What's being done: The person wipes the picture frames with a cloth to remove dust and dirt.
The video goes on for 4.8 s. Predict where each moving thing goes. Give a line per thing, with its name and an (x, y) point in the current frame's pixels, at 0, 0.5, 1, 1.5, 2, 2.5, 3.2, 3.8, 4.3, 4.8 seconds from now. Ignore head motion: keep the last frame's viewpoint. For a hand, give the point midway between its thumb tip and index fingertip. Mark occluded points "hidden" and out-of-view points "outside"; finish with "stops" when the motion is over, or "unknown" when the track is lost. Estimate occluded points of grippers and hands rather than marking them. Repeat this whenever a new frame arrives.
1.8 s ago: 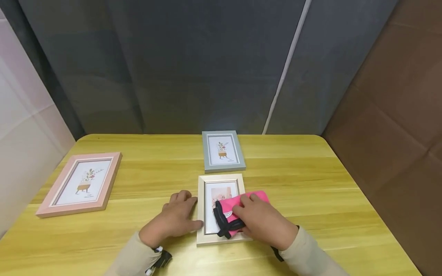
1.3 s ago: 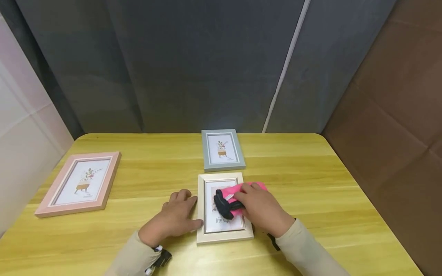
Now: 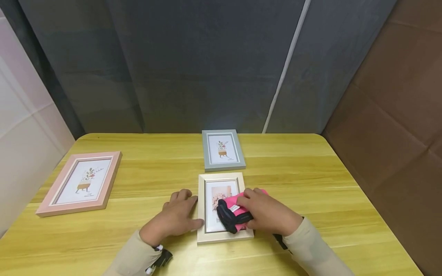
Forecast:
pink cloth with black trim: (241, 211) (242, 187) (241, 196) (241, 212) (241, 193) (241, 188) (241, 211) (241, 189) (237, 166) (236, 174)
right hand: (233, 215) (230, 189) (231, 201) (233, 218) (231, 196) (231, 192) (232, 216) (230, 192) (235, 165) (225, 176)

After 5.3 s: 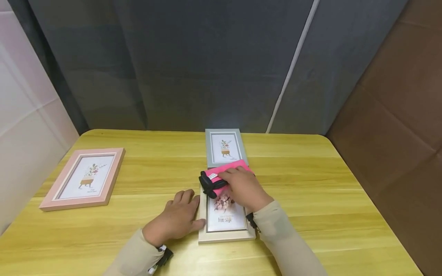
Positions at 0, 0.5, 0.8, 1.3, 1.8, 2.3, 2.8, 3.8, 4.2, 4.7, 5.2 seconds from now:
pink cloth with black trim: (225, 178) (242, 174) (229, 177) (241, 174) (229, 178) (239, 175) (229, 178) (226, 180) (224, 180) (220, 196) (221, 214)
left hand: (194, 207) (193, 207) (193, 207) (194, 207) (194, 207) (194, 207) (196, 210) (197, 209) (197, 216) stops
right hand: (212, 181) (229, 175) (215, 179) (230, 175) (215, 180) (228, 176) (216, 180) (212, 182) (210, 183) (210, 201) (211, 220)

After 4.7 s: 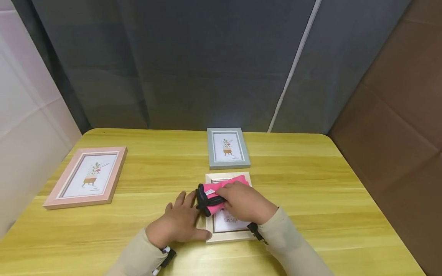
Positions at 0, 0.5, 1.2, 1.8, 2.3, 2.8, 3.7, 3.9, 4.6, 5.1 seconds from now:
pink cloth with black trim: (222, 195) (223, 213) (224, 188) (224, 214) (224, 188) (223, 208) (223, 186) (223, 188) (222, 203) (221, 191)
right hand: (212, 200) (213, 219) (211, 190) (213, 218) (210, 189) (214, 213) (209, 185) (210, 192) (212, 204) (209, 194)

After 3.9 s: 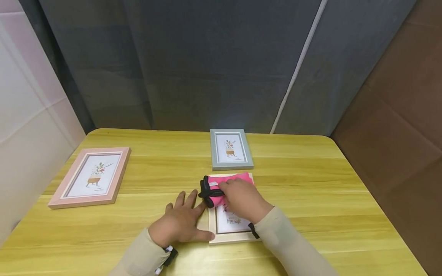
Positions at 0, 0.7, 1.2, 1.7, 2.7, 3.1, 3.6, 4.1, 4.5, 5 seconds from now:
pink cloth with black trim: (226, 189) (225, 204) (224, 192) (227, 218) (224, 217) (226, 219) (227, 221) (241, 210) (223, 222) (239, 213)
cream picture frame: (233, 207) (233, 207) (233, 207) (233, 207) (217, 202) stops
left hand: (201, 217) (200, 220) (201, 218) (202, 218) (187, 200) (185, 201) (189, 200) stops
right hand: (213, 193) (215, 205) (212, 195) (222, 221) (211, 219) (217, 225) (217, 226) (229, 219) (212, 227) (230, 223)

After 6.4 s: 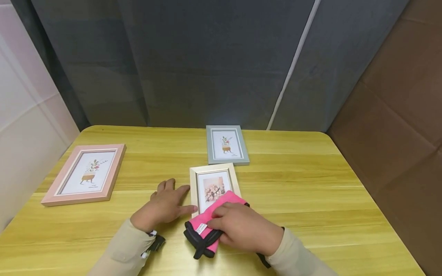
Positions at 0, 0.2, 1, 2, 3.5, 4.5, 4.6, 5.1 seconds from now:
pink cloth with black trim: (215, 223) (221, 218) (256, 187) (264, 182) (246, 193) (241, 165) (241, 167) (243, 194)
cream picture frame: (216, 196) (216, 196) (184, 201) (156, 175) stops
blue-gray picture frame: (227, 145) (227, 145) (227, 145) (227, 145) (230, 182) stops
left hand: (185, 197) (185, 197) (153, 199) (193, 167) (201, 201) stops
right hand: (206, 228) (214, 226) (255, 186) (262, 180) (235, 199) (229, 169) (230, 173) (233, 198)

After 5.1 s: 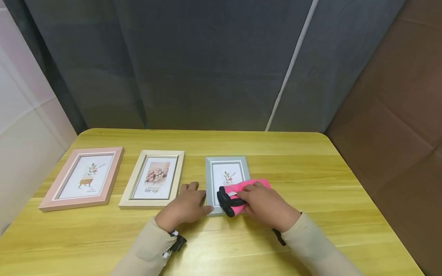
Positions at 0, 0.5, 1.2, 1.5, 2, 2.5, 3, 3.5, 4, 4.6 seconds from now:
pink cloth with black trim: (242, 196) (240, 168) (243, 196) (240, 174) (237, 179) (242, 190) (239, 167) (240, 197) (242, 176) (237, 164)
right hand: (232, 200) (228, 170) (233, 198) (228, 176) (232, 182) (232, 191) (227, 171) (232, 199) (230, 177) (232, 163)

